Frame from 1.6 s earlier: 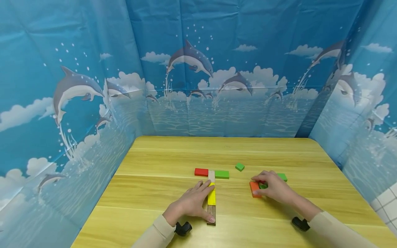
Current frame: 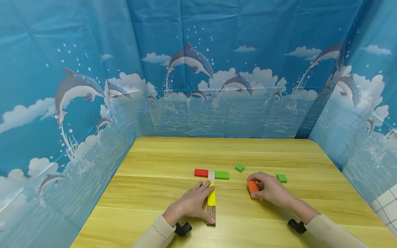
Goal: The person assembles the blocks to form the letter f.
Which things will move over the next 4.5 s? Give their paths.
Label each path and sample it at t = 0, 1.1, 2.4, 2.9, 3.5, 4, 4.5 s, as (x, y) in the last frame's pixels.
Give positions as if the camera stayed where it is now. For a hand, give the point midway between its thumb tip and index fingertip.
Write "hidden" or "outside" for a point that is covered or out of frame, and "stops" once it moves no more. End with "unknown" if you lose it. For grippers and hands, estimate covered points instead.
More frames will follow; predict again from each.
orange rectangular block: (253, 189) (245, 176) (232, 161) (227, 157) (219, 159) (215, 162) (213, 163)
right hand: (254, 188) (248, 174) (235, 158) (230, 156) (223, 157) (218, 160) (216, 161)

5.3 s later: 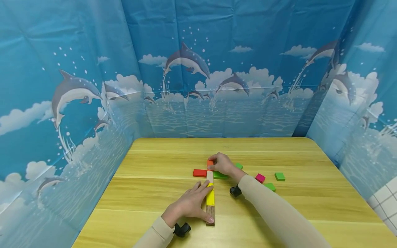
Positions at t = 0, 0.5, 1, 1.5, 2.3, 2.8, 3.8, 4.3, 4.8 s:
long green block: (270, 187) (270, 187) (270, 187) (270, 187) (270, 187) (270, 187) (265, 192) stops
right hand: (214, 164) (215, 160) (224, 158) (232, 160) (251, 170) (265, 181) (268, 191) (269, 192) (269, 195)

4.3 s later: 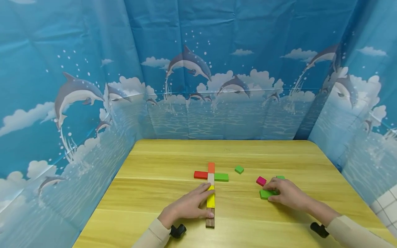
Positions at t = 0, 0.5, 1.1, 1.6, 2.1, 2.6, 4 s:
long green block: (267, 194) (267, 195) (261, 194) (256, 186) (250, 177) (243, 167) (226, 155)
right hand: (270, 194) (270, 197) (265, 191) (260, 184) (255, 173) (248, 164) (230, 153)

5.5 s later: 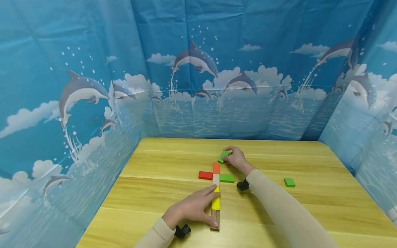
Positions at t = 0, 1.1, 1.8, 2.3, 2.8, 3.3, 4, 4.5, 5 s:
right hand: (229, 154) (227, 155) (227, 155) (230, 152) (239, 151) (248, 162) (250, 170) (250, 171) (248, 167)

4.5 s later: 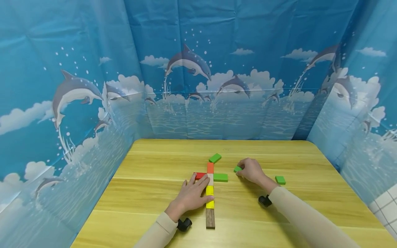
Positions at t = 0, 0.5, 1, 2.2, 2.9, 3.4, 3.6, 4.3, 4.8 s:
small green square block: (238, 169) (236, 167) (232, 162) (229, 154) (227, 155) stops
right hand: (243, 170) (241, 167) (237, 161) (233, 153) (231, 153) (230, 154) (230, 154) (235, 152) (245, 155)

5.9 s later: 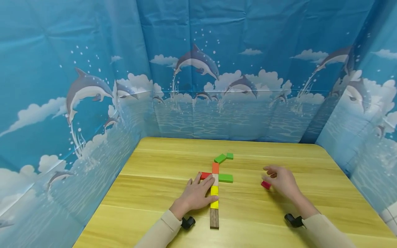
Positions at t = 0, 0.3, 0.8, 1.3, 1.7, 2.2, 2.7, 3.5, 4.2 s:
small magenta block: (266, 185) (265, 185) (266, 182) (266, 182) (264, 181) (259, 173) (256, 167) (248, 160) (240, 155)
right hand: (269, 172) (269, 178) (270, 182) (270, 183) (268, 181) (263, 174) (260, 168) (252, 160) (245, 155)

